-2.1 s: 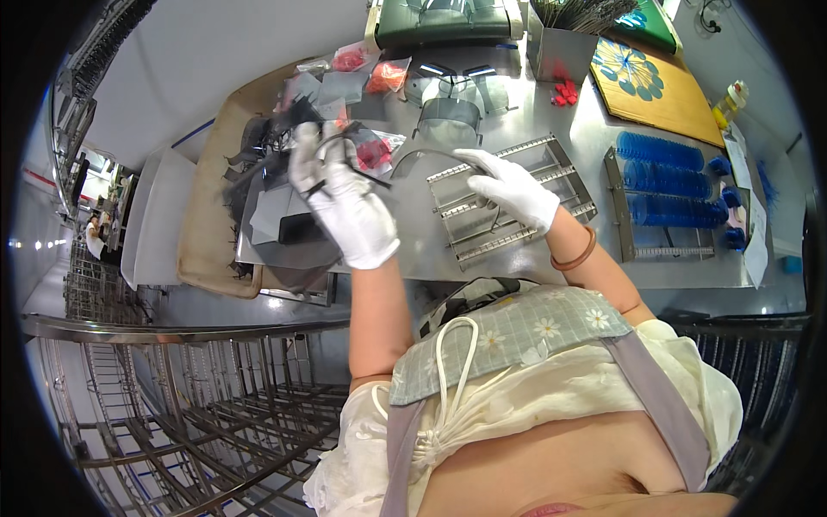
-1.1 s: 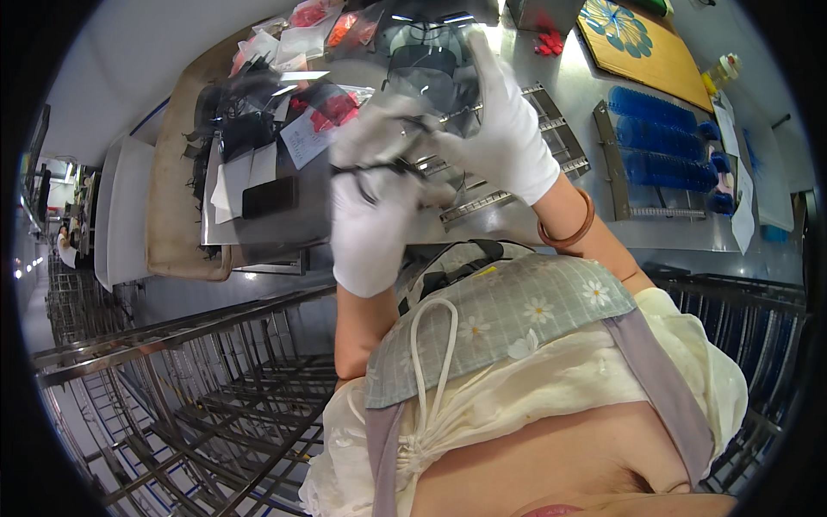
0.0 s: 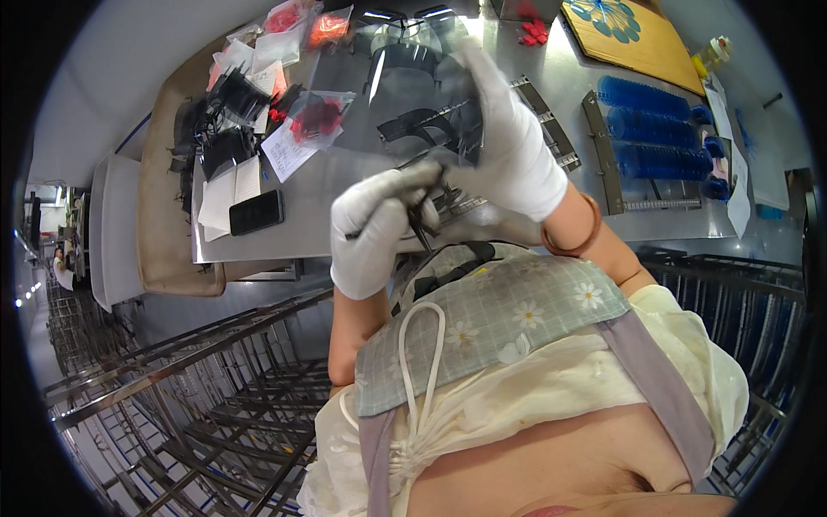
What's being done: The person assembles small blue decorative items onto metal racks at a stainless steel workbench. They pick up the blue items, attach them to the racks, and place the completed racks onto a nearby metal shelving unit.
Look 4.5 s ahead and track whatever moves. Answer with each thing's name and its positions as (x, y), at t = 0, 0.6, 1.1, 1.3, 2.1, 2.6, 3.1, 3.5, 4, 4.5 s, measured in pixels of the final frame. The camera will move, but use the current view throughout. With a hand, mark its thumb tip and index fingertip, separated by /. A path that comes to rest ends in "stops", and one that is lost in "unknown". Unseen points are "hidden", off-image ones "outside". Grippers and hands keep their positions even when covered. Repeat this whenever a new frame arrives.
curved tinted lens: (420, 97) (467, 128) (465, 139) stops
curved tinted lens: (447, 35) (447, 35) (447, 19) outside (486, 109) (487, 129) stops
curved tinted lens: (372, 36) (372, 36) (378, 17) outside outside (378, 7) (515, 60) (498, 113) (517, 110) (517, 110)
curved tinted lens: (402, 66) (402, 66) (408, 43) (428, 19) (196, 105) (263, 110) (283, 36) (339, 61) (560, 74) (524, 102)
black plastic ring sprue: (407, 28) (407, 28) (399, 25) outside (320, 42) (371, 67) (400, 104) (337, 97) (400, 175) hidden
left hand: (394, 192)/(418, 163) (303, 88)/(314, 79) (371, 29)/(372, 30) (433, 38)/(442, 10) (342, 36)/(259, 15) (395, 68)/(341, 31) (404, 137)/(378, 54) (350, 104)/(330, 75) (419, 191)/(434, 181) (346, 41)/(359, 39)
right hand: (438, 155)/(442, 53) (482, 141)/(482, 134) (479, 111)/(508, 56) (532, 22)/outside (505, 131)/(499, 117) (485, 143)/(502, 90) (547, 92)/(525, 74) (508, 121)/(518, 99) (556, 125)/(521, 62) (540, 114)/(530, 126)

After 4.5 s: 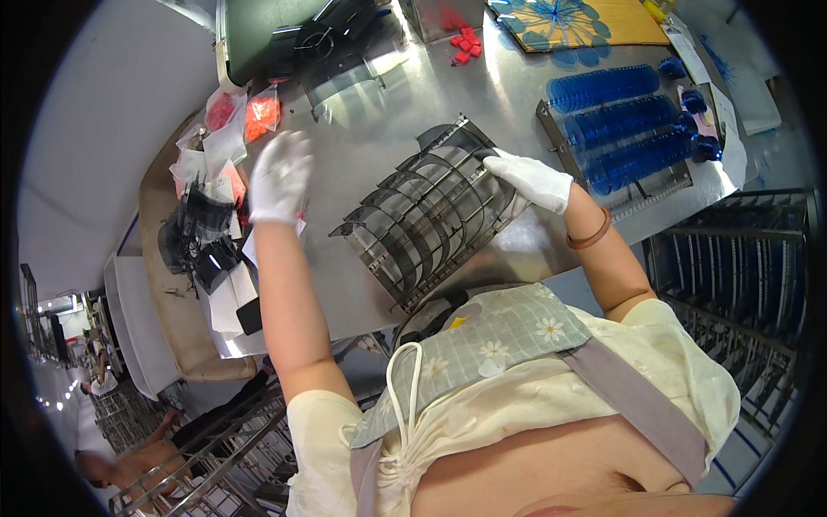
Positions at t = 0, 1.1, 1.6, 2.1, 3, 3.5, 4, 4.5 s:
slotted metal rack: (433, 213) (433, 213) (433, 213) (433, 213) (433, 213) (433, 213) (424, 240) (426, 235)
curved tinted lens: (465, 155) hidden (476, 170) (476, 170) hidden hidden hidden hidden
curved tinted lens: (355, 84) (462, 121) (475, 105) (488, 150) hidden hidden hidden hidden
ring sprue with tinted lenses: (323, 39) (442, 53) (271, 86) (348, 125) stops
thin metal wire rod: hidden hidden hidden hidden outside outside (275, 318) (298, 276)
left hand: (272, 143)/(285, 135) (459, 122)/outside (268, 80)/(250, 78) (325, 136)/(327, 151) outside outside (215, 360)/(205, 355) (263, 300)/(254, 298)
right hand: (486, 161)/(483, 168) (434, 44)/(430, 10) (511, 124)/(498, 112) (479, 152)/(480, 96) (423, 215)/(408, 167) (424, 215)/(411, 169) (425, 205)/(409, 157) (354, 233)/(352, 193)

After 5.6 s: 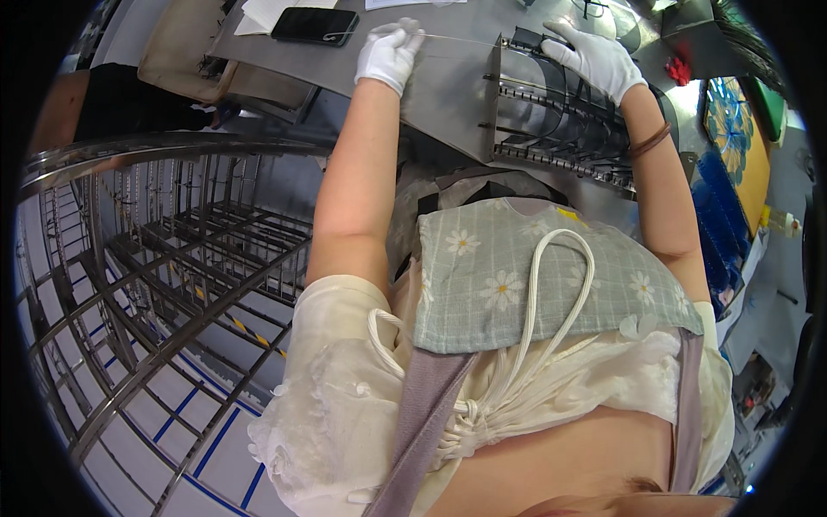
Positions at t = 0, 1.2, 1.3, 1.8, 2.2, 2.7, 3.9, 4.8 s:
slotted metal rack: (569, 116) (593, 127) (593, 130) (602, 136) (576, 129) (579, 116) stops
left hand: (403, 32)/(393, 24) (387, 21)/(392, 47) (375, 23)/(379, 42) (413, 24)/(409, 38) (486, 31)/(473, 40) (504, 74)/(482, 35) outside unknown
right hand: (543, 47)/(550, 24) (601, 58)/(610, 50) (602, 67)/(609, 64) (602, 74)/(610, 68) (602, 71)/(609, 71) (634, 90)/(633, 104) (640, 171)/(647, 164) (601, 220)/(611, 218)

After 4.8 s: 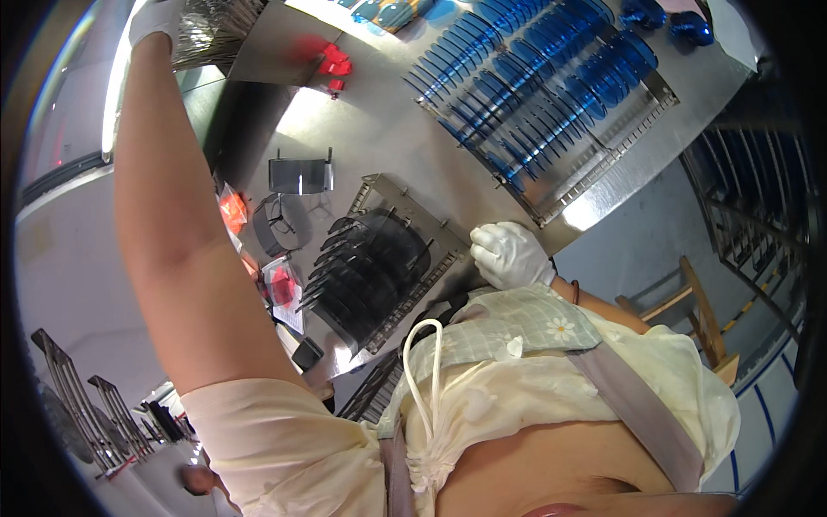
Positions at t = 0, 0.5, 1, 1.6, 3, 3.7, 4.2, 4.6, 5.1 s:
thin metal wire rod: hidden (103, 113) (324, 379) (348, 372) (341, 372) (373, 324) (370, 313) hidden hidden
left hand: outside (52, 159)/(53, 141) (295, 408)/(291, 402) (330, 389)/(326, 388) (329, 383)/(323, 383) (348, 347)/(345, 349) (356, 331)/(352, 330) (355, 342)/(370, 346) (385, 321)/(362, 323)
right hand: (483, 265)/(483, 255) (482, 257)/(485, 253) (468, 239)/(459, 232) (343, 323)/(317, 291) (341, 320)/(317, 287) (341, 326)/(314, 294) (340, 337)/(316, 299) (323, 300)/(294, 261) (323, 265)/(302, 222)

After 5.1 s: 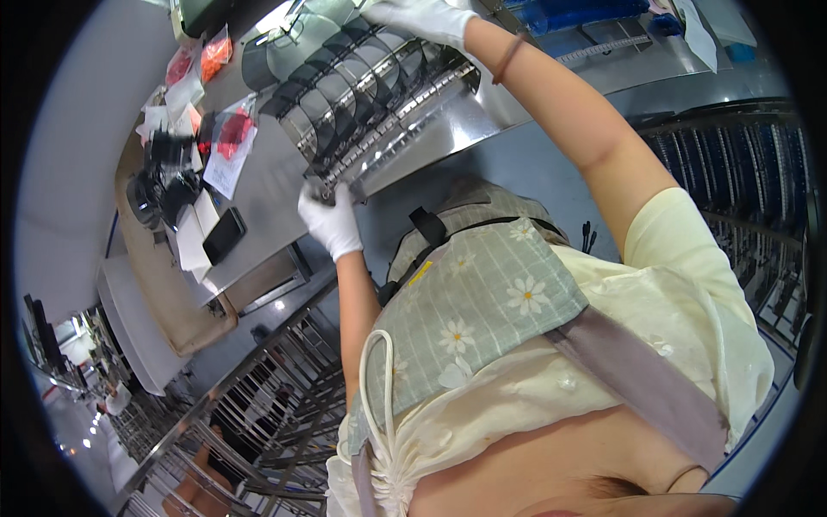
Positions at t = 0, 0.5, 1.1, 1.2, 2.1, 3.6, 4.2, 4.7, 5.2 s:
slotted metal rack: (372, 101) (365, 95) (377, 110) (375, 105) (344, 57) hidden (110, 102) (98, 247) hidden
small red clip: hidden hidden outside outside (361, 48) hidden hidden (74, 265) hidden
steel shelving trolley: (252, 439) (252, 439) (252, 439) (252, 439) (252, 439) (252, 439) (280, 498) (278, 483) (192, 486)
left hand: (346, 181)/(314, 184) (337, 191)/(332, 204) (351, 197)/(334, 195) (357, 191)/(327, 180) (314, 155)/(329, 127) (156, 157)/(154, 132) (223, 389)/(214, 416) (175, 374)/(178, 386) (177, 385)/(182, 388)
right hand: (365, 12)/outside (464, 83)/(461, 80) outside outside (359, 63)/(360, 40) unknown

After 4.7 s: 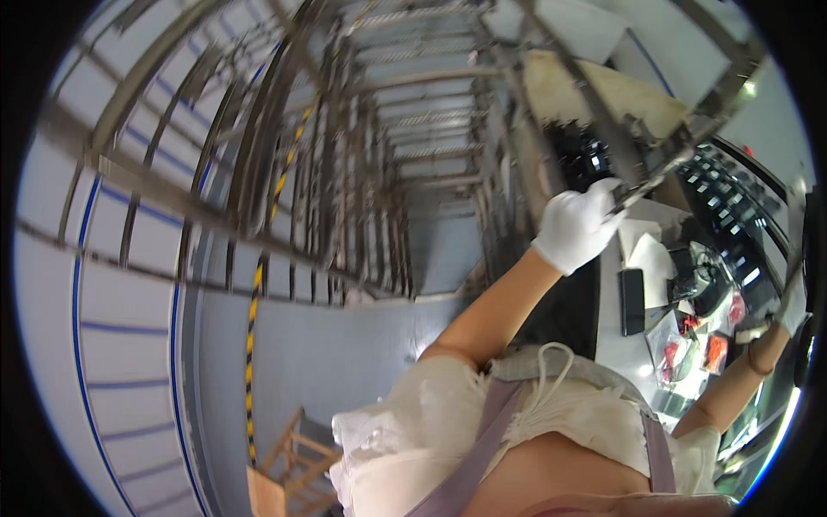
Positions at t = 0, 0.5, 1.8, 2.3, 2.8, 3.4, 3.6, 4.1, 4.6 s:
slotted metal rack: hidden hidden hidden (326, 291) (345, 298) (479, 376) (570, 440) (587, 495) (606, 507)
ring sprue with tinted lenses: (669, 448) (669, 448) (669, 448) (669, 448) (669, 448) (669, 448) (669, 448) (669, 448) (659, 463)
steel shelving trolley: (349, 155) outside (339, 181) (339, 181) (339, 181) (339, 181) (339, 181) hidden hidden
left hand: (622, 211)/(608, 192) (576, 131)/(562, 123) (451, 297)/(452, 283) (338, 307)/(334, 285) (352, 321)/(362, 293) (450, 376)/(473, 342) (520, 414)/(550, 395) (640, 452)/(636, 445) (656, 480)/(660, 476)

